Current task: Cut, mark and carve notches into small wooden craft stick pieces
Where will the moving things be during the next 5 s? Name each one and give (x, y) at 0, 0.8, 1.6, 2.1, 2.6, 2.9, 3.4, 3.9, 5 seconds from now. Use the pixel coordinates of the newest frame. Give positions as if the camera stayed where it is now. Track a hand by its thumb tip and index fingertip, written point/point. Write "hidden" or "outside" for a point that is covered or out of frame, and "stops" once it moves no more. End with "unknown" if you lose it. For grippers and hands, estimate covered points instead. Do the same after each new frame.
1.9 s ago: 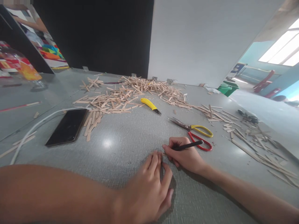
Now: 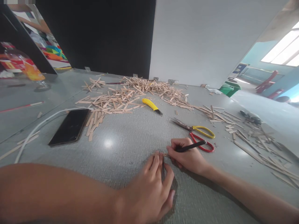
black pen: (189, 147) (184, 151) (171, 136) stops
yellow utility knife: (152, 105) (152, 105) (150, 103) (172, 88) (218, 135) (215, 157) (219, 165) (215, 167) (219, 174)
small wooden craft stick piece: (164, 155) (165, 155) (166, 156) (165, 155) (162, 155) (166, 155) (171, 158) (172, 159) (174, 160)
left hand: (175, 191)/(168, 167) (175, 191)/(168, 167) (171, 188)/(169, 167) (171, 189)/(169, 166) (175, 192)/(171, 162) (172, 191)/(173, 168) (173, 190)/(177, 165) (173, 192)/(178, 165) (176, 200)/(177, 174)
right hand: (165, 149)/(176, 157) (174, 136)/(171, 134) (147, 107)/(148, 103) (159, 91)/(158, 90) (190, 130)/(191, 133) (182, 149)/(181, 149) (179, 152)/(175, 157) (177, 155)/(175, 161) (179, 157)/(176, 162)

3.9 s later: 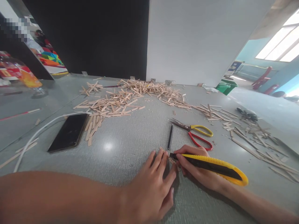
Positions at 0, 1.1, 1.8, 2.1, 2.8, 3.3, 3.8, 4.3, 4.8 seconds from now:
yellow utility knife: (211, 166) (215, 172) (217, 179) (218, 181) (224, 175) (218, 174) (219, 176) (220, 181) (223, 182)
left hand: (173, 192)/(177, 165) (176, 200)/(177, 174) (177, 204)/(181, 169) (176, 204)/(180, 169) (174, 208)/(181, 170) (175, 208)/(178, 172) (176, 208)/(181, 170) (178, 214)/(181, 169) (176, 214)/(181, 170)
right hand: (176, 155)/(175, 161) (177, 157)/(175, 163) (178, 160)/(178, 166) (180, 162)/(177, 167) (181, 156)/(182, 165) (179, 158)/(178, 164) (178, 159)/(176, 162) (179, 160)/(179, 168) (180, 159)/(182, 169)

